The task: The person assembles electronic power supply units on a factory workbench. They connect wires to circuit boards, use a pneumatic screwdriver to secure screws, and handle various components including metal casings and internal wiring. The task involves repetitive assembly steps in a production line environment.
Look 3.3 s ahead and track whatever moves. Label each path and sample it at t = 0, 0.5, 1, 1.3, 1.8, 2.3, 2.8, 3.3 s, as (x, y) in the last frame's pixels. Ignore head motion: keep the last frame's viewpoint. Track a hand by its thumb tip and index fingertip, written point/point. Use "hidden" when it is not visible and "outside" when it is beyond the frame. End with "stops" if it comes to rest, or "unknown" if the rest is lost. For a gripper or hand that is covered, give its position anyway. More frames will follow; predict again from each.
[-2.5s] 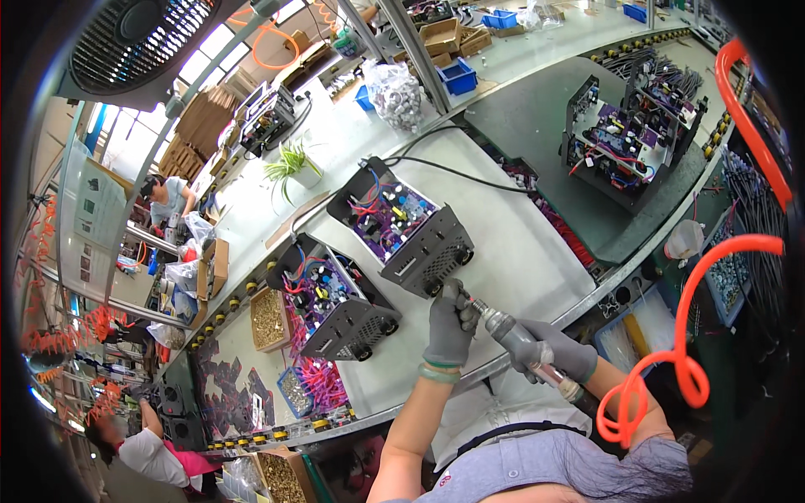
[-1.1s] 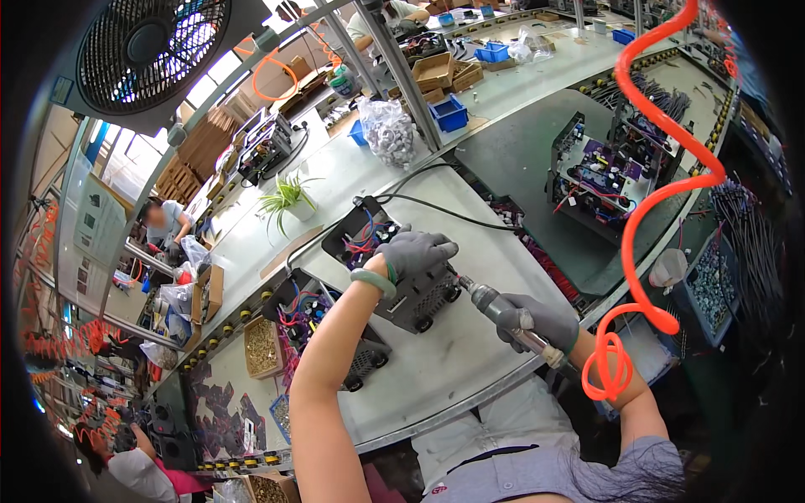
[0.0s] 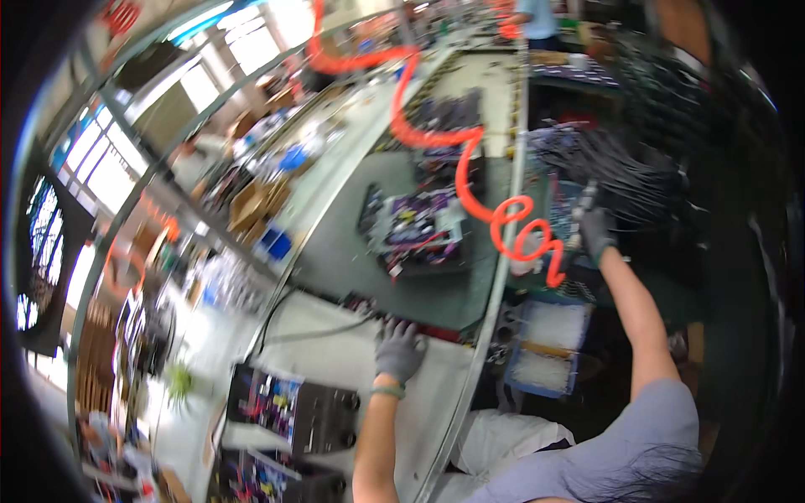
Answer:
white pallet board: (365, 384) (333, 421) outside stops
dark green pallet board: (390, 245) (390, 245) (390, 245) (393, 256) (387, 293) (356, 386) (330, 444) (330, 444)
open chassis with purple circuit board: (415, 229) (415, 229) (415, 229) (415, 229) (415, 229) (321, 447) outside outside
open chassis with purple circuit board: (445, 163) (445, 163) (445, 163) (445, 163) (445, 163) (375, 310) (314, 395) (316, 393)
left hand: (421, 339)/(412, 325) (392, 381)/(385, 386) (333, 421)/(327, 420) (424, 313)/(428, 320) (401, 371)/(407, 375) (330, 502)/(324, 498) outside outside
right hand: (572, 206)/(578, 211) (570, 214)/(584, 213) (508, 306)/(501, 294) (449, 353)/(440, 340) (474, 347)/(470, 328) (409, 360)/(441, 317) (393, 362)/(369, 346) (467, 238)/(459, 230)

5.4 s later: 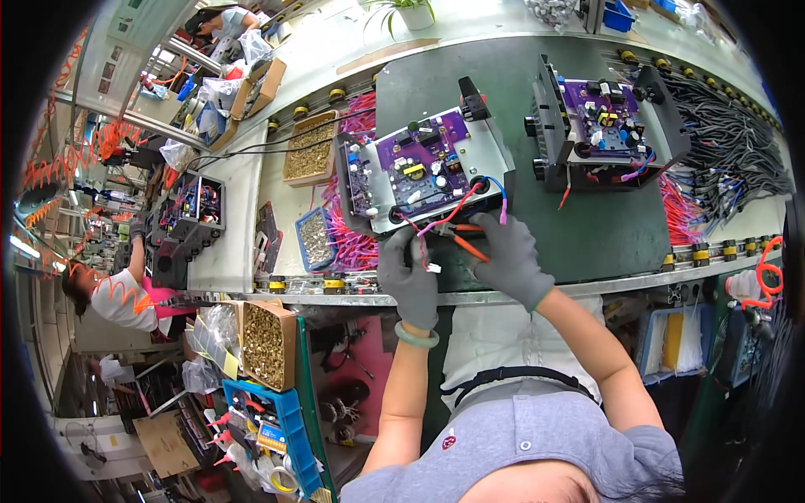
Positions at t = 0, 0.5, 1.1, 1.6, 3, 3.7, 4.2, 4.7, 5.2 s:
open chassis with purple circuit board: (421, 170) (428, 173) (428, 173) (428, 173) (538, 150) (541, 154) stops
orange-handled cutting pliers: (463, 239) (462, 284) (603, 207) (609, 242) hidden (639, 215) stops
left hand: (419, 239)/(409, 229) (440, 254)/(445, 231) (541, 214)/(553, 219) (524, 222)/(535, 223) (504, 217)/(474, 194) (479, 120)/(463, 92) (499, 131)/(489, 114) (502, 124)/(492, 107) (527, 104)/(518, 103)
right hand: (474, 258)/(476, 219) (458, 292)/(452, 297) (599, 227)/(617, 202) (605, 253)/(601, 242) (607, 201)/(613, 191) (555, 91)/(550, 87) (552, 105)/(538, 90) (539, 104)/(535, 99) (544, 102)/(540, 97)

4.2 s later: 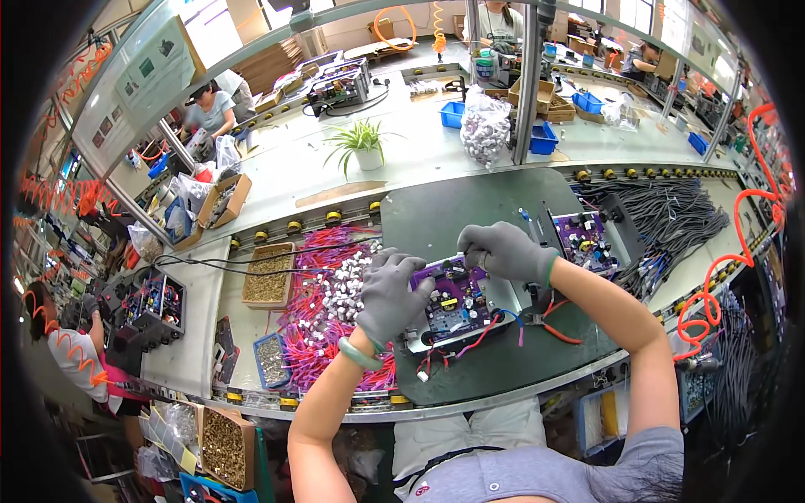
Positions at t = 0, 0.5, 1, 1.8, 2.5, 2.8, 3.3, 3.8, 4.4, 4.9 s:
open chassis with purple circuit board: (459, 302) (463, 300) (459, 302) (461, 301) (470, 295) (464, 295) (464, 295) (456, 292) (460, 301) (451, 320)
left hand: (428, 281)/(421, 266) (430, 275)/(423, 261) (452, 255)/(445, 254) (430, 273)/(423, 258) (451, 274)/(451, 251) (474, 281)/(477, 268) (480, 281)/(482, 268) (474, 293)/(474, 293) (438, 292)/(437, 287) (443, 283)/(441, 282)
right hand: (472, 254)/(461, 243) (461, 255)/(458, 251) (465, 252)/(463, 248) (469, 260)/(471, 259) (532, 321)/(520, 315) (519, 308)/(505, 303) (482, 283)/(484, 275) (485, 285)/(491, 285) (481, 295)/(480, 295) (479, 278)/(477, 276)

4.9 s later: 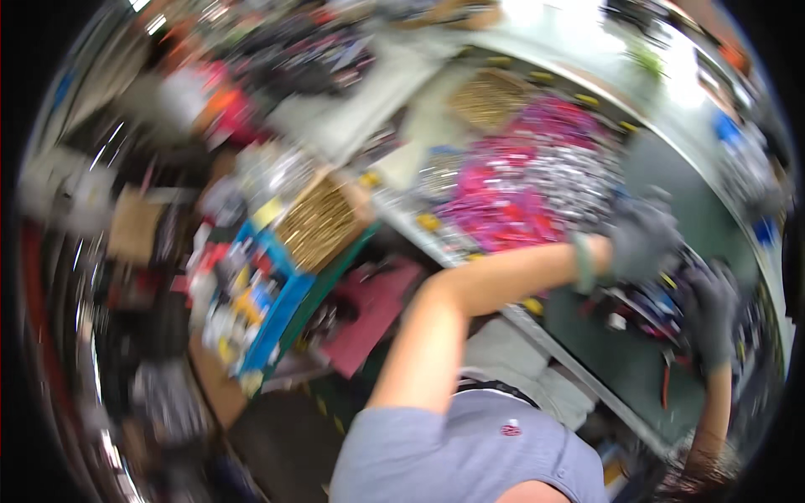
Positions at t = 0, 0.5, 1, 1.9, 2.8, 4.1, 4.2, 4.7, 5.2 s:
open chassis with purple circuit board: (660, 299) (669, 304) (660, 301) (665, 290) (657, 306) (669, 284) (677, 280) (677, 280) (662, 281)
left hand: (670, 261)/(667, 257) (689, 247)/(683, 249) (677, 260)/(672, 259) (677, 254)/(667, 250) (694, 287)/(687, 279) (650, 239)/(657, 234) (631, 264)/(648, 256) (643, 297)/(650, 290) (663, 199)/(656, 213)
right hand: (689, 287)/(690, 284) (699, 294)/(702, 285) (662, 349)/(663, 333) (658, 374)/(662, 366) (702, 303)/(707, 290) (685, 290)/(687, 290) (681, 305)/(685, 299) (644, 331)/(657, 318) (599, 336)/(596, 317)

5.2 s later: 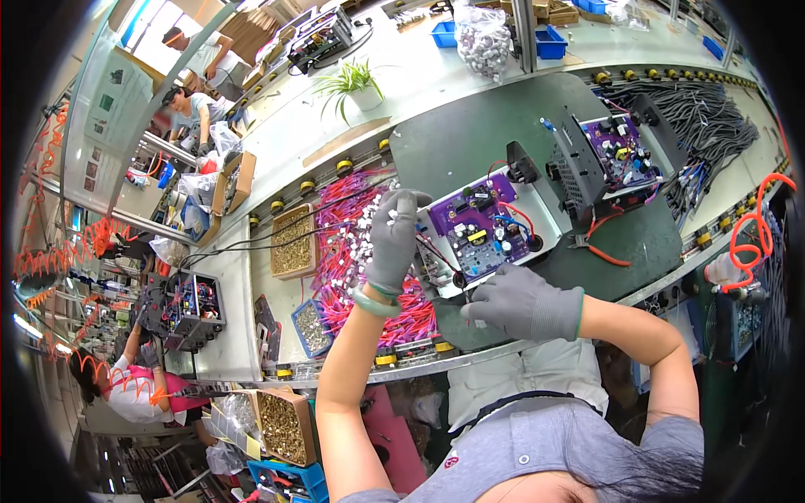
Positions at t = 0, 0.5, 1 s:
right hand: (489, 321)/(470, 316) (460, 274)/(465, 267) (460, 290)/(457, 286)

